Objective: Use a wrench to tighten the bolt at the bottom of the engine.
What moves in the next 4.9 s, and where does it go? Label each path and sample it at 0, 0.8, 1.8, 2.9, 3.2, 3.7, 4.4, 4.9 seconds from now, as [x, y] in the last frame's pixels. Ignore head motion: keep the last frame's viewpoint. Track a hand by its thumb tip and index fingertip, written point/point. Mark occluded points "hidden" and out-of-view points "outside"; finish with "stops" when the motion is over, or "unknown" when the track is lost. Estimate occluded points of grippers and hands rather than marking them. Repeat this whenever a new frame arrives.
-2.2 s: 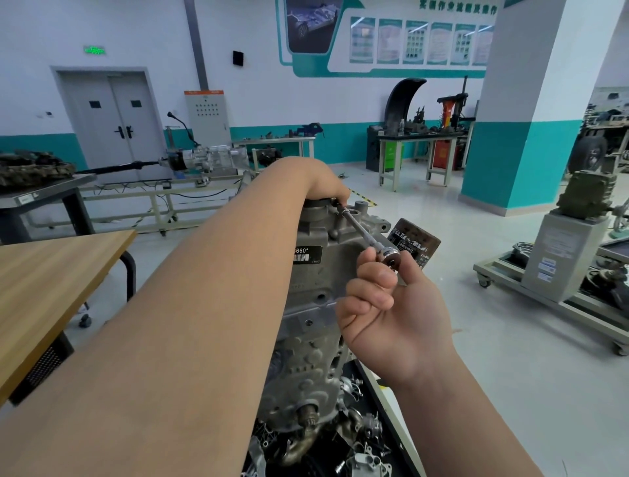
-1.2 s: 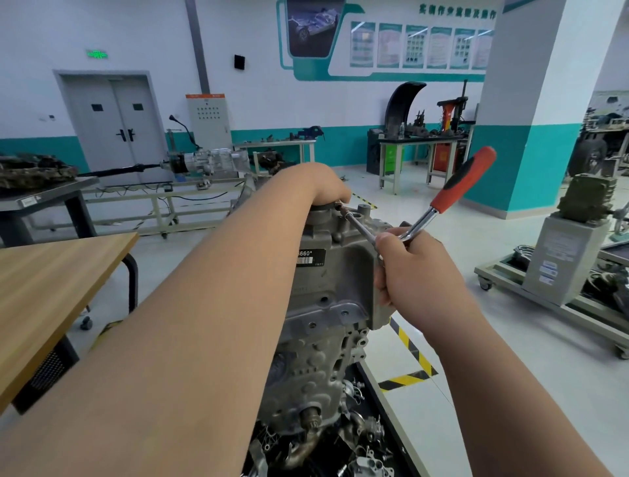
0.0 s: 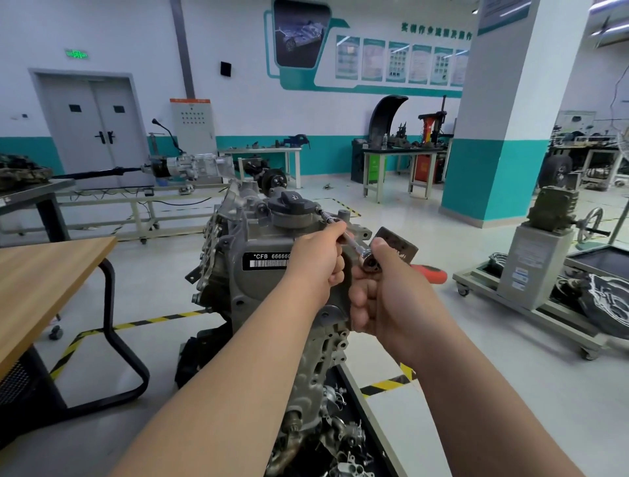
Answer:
red-handled ratchet wrench with extension: [371, 260] [378, 224] [365, 262] [372, 253] [372, 259] [368, 257] [374, 243] [377, 257]
left hand: [343, 225]/[348, 238] [343, 219]/[347, 234] [348, 225]/[353, 256] [352, 228]/[360, 266] [354, 229]/[368, 246] [354, 230]/[360, 249] [352, 231]/[371, 250] [356, 238]/[371, 250]
right hand: [369, 238]/[348, 275] [354, 225]/[360, 255] [367, 240]/[345, 259] [366, 234]/[352, 254] [372, 238]/[358, 244] [366, 238]/[345, 246] [355, 239]/[358, 245] [376, 237]/[355, 252]

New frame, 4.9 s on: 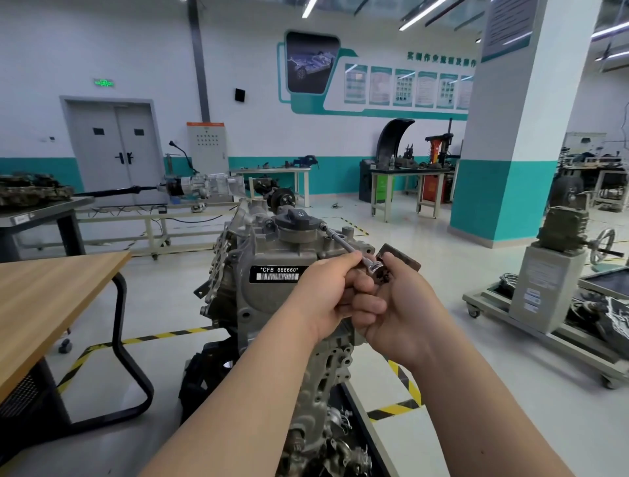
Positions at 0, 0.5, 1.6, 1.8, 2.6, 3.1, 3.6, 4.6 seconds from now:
red-handled ratchet wrench with extension: [377, 271] [376, 274] [375, 270] [378, 272] [375, 270] [381, 246] [371, 262] [374, 263]
left hand: [358, 253]/[372, 265] [358, 254]/[370, 267] [358, 253]/[365, 275] [360, 253]/[371, 270] [360, 251]/[364, 276] [359, 244]/[371, 258] [355, 241]/[354, 279] [358, 247]/[365, 275]
right hand: [377, 252]/[356, 266] [377, 254]/[354, 269] [371, 252]/[362, 276] [372, 254]/[358, 270] [371, 250]/[362, 276] [358, 239]/[368, 253] [368, 241]/[356, 268] [366, 248]/[360, 278]

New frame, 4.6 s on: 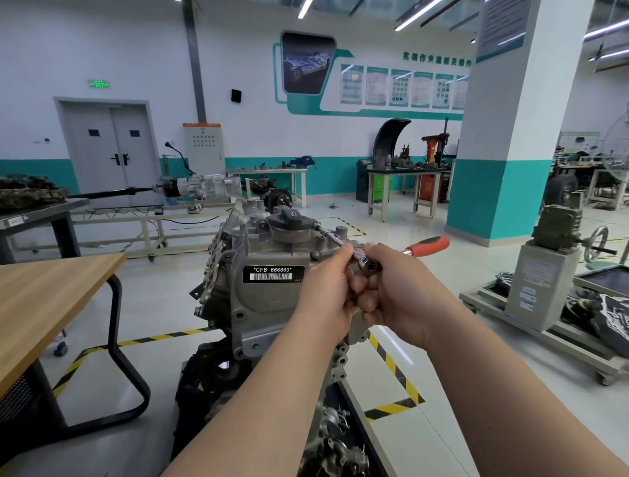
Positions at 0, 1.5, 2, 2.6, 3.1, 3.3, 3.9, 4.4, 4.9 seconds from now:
red-handled ratchet wrench with extension: [367, 263] [373, 269] [382, 249] [380, 248] [360, 263] [361, 259] [373, 250] [367, 267] [367, 274]
left hand: [351, 247]/[357, 274] [358, 249]/[370, 271] [358, 248]/[363, 261] [355, 248]/[365, 262] [346, 245]/[362, 259] [347, 242]/[362, 255] [350, 245]/[356, 257] [349, 248]/[359, 267] [349, 253]/[367, 261]
right hand: [359, 248]/[352, 277] [369, 250]/[352, 272] [355, 241]/[364, 266] [359, 241]/[365, 266] [368, 245]/[342, 274] [365, 239]/[344, 275] [352, 242]/[369, 272] [371, 252]/[350, 256] [367, 257]/[335, 269]

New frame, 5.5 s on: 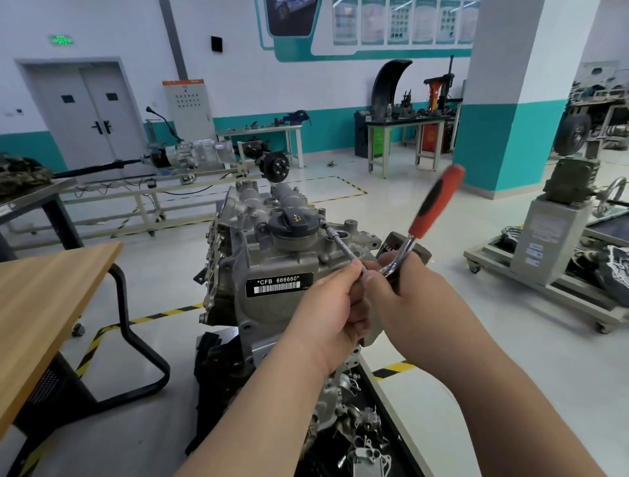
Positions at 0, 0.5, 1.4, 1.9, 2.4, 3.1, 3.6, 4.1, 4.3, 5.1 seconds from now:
red-handled ratchet wrench with extension: [390, 269] [398, 273] [380, 288] [391, 272] [381, 287] [386, 281] [386, 256] [385, 282] [387, 285] [386, 270]
left hand: [360, 262]/[388, 266] [357, 258]/[372, 270] [365, 262]/[384, 274] [368, 263]/[391, 276] [359, 260]/[382, 269] [362, 253]/[383, 269] [363, 248]/[382, 259] [361, 251]/[387, 271] [365, 255]/[384, 267] [366, 256]/[386, 270]
right hand: [367, 266]/[376, 269] [379, 264]/[377, 307] [379, 273]/[351, 277] [371, 268]/[382, 265] [383, 268]/[354, 266] [385, 262]/[357, 278] [364, 253]/[372, 227] [385, 262]/[349, 267] [387, 262]/[357, 265] [368, 267]/[374, 249]

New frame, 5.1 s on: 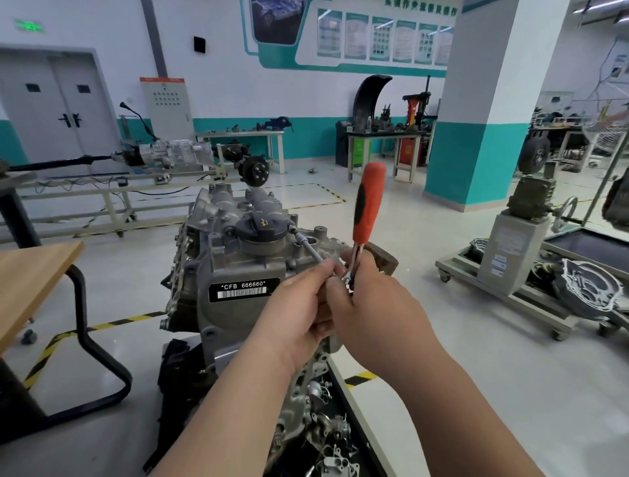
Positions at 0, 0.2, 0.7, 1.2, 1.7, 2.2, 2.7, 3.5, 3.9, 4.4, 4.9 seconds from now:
red-handled ratchet wrench with extension: [350, 276] [360, 276] [344, 296] [347, 287] [347, 267] [341, 289] [355, 278] [339, 290] [336, 295] [350, 281] [347, 284]
right hand: [332, 273]/[340, 255] [340, 264]/[328, 275] [344, 273]/[321, 278] [340, 270]/[318, 281] [327, 255]/[337, 256] [340, 267]/[324, 267] [338, 269]/[322, 284] [341, 267]/[310, 290] [339, 267]/[318, 299] [329, 278]/[338, 314] [339, 271]/[326, 323]

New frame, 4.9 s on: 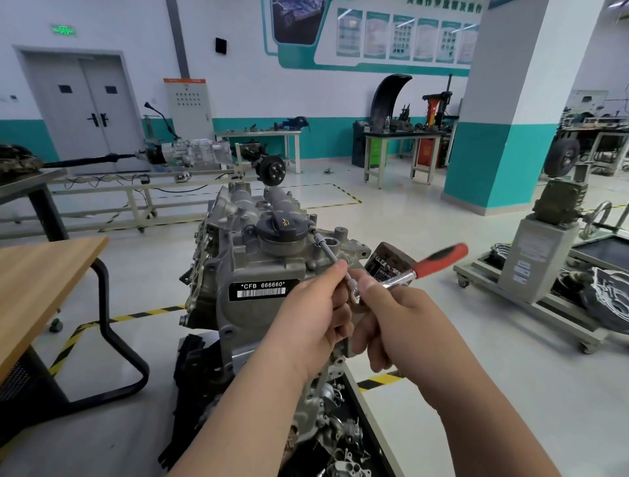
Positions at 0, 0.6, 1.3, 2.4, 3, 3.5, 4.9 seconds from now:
red-handled ratchet wrench with extension: [370, 287] [358, 300] [372, 283] [360, 301] [369, 283] [365, 289] [368, 277]
right hand: [362, 274]/[348, 327] [367, 284]/[344, 309] [353, 281]/[364, 299] [367, 281]/[335, 316] [345, 279]/[365, 303] [375, 269]/[337, 304] [344, 282]/[374, 313]

